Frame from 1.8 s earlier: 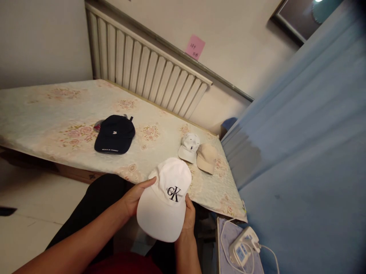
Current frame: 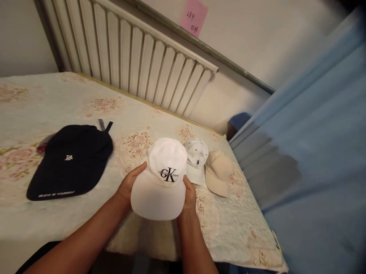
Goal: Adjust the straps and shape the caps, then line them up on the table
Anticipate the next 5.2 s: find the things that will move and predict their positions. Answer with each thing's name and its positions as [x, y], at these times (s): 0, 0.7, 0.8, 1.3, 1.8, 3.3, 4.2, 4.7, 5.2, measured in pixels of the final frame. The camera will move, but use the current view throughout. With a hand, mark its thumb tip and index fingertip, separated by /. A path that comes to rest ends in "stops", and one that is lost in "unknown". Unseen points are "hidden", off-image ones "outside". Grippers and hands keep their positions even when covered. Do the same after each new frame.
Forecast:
white cap with black CK logo: [162, 178] [158, 177] [159, 177] [158, 177] [159, 177] [169, 167] [181, 178] [184, 174] [176, 171]
left hand: [150, 165]/[164, 169] [143, 161]/[162, 166] [143, 161]/[161, 167] [145, 164]/[159, 169] [146, 163]/[159, 166] [152, 164]/[158, 155] [154, 169]/[162, 159] [140, 164]/[158, 160] [146, 163]/[151, 157]
right hand: [181, 174]/[169, 171] [177, 172]/[165, 170] [177, 172]/[165, 170] [177, 176]/[172, 171] [176, 174]/[169, 172] [170, 184]/[174, 176] [174, 180]/[180, 172] [183, 181]/[184, 172] unknown

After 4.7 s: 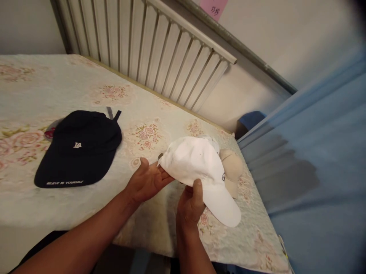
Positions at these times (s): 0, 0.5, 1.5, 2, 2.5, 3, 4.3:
white cap with black CK logo: [200, 172] [189, 168] [155, 143] [161, 149] [169, 149] [175, 152] [170, 166]
left hand: [154, 157]/[171, 154] [158, 157]/[164, 150] [144, 160]/[145, 143] [163, 165]/[165, 159] [169, 167]/[170, 161] [159, 158]/[162, 149] [154, 154]/[166, 155]

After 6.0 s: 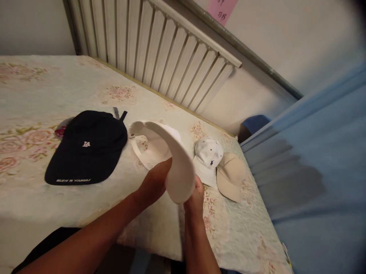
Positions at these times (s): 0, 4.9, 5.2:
white cap with black CK logo: [165, 155] [139, 179] [143, 176]
right hand: [188, 176]/[185, 174] [167, 193]/[162, 185] [170, 191]/[165, 182]

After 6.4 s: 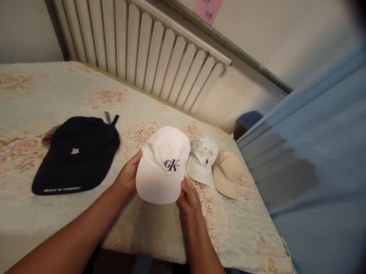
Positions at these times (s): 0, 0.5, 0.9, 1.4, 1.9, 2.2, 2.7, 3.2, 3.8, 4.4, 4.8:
white cap with black CK logo: [164, 165] [161, 166] [159, 166] [159, 167] [160, 166] [164, 165] [175, 161] [174, 156] [179, 160] [179, 159] [175, 151]
left hand: [146, 152]/[159, 151] [144, 151]/[162, 152] [141, 149]/[160, 150] [139, 149]/[160, 149] [142, 150]/[159, 150] [144, 152]/[159, 154] [161, 168]/[166, 159] [160, 165]/[163, 155] [161, 168]/[165, 157] [161, 167]/[164, 158] [158, 165]/[160, 154]
right hand: [181, 182]/[178, 173] [178, 183]/[176, 175] [177, 183]/[175, 174] [177, 184]/[175, 175] [178, 183]/[176, 175] [181, 181]/[180, 174] [187, 178]/[186, 171] [185, 178]/[184, 168] [193, 177]/[190, 168] [192, 177]/[189, 167] [178, 179]/[175, 171]

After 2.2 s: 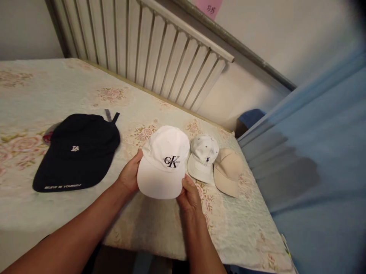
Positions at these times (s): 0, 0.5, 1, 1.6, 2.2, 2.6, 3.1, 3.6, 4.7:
white cap with black CK logo: [164, 163] [176, 159] [175, 154] [181, 158] [182, 157] [177, 149] [180, 132] [177, 135] [175, 144]
left hand: [144, 150]/[160, 151] [161, 166]/[166, 156] [161, 163]/[163, 153] [161, 166]/[165, 155] [161, 165]/[164, 156] [158, 163]/[161, 151] [150, 161]/[153, 159] [152, 162]/[154, 160] [150, 175]/[149, 173]
right hand: [181, 179]/[180, 172] [188, 176]/[186, 169] [186, 176]/[184, 166] [193, 175]/[190, 166] [193, 175]/[190, 165] [179, 177]/[176, 169] [176, 157]/[180, 152] [175, 154]/[180, 154] [172, 161]/[174, 161]

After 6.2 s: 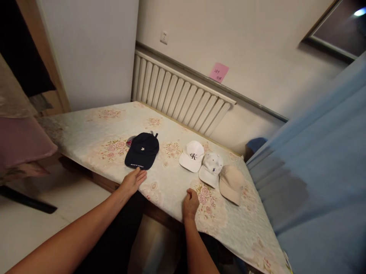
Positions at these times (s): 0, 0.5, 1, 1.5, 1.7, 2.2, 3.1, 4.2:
dark navy cap with LA logo: [142, 151] [143, 151] [145, 149] [150, 149] [157, 153] [168, 170] [192, 191] [191, 214]
left hand: [140, 169]/[141, 170] [139, 165]/[138, 166] [142, 162]/[141, 159] [146, 161]/[145, 158] [151, 166]/[151, 162] [162, 183]/[163, 179] [180, 221]/[185, 216] [183, 206]/[183, 196]
right hand: [190, 194]/[188, 190] [190, 195]/[187, 190] [190, 195]/[187, 190] [190, 196]/[187, 191] [190, 196]/[187, 191] [190, 195]/[188, 193] [202, 205]/[199, 201] [206, 226]/[206, 217]

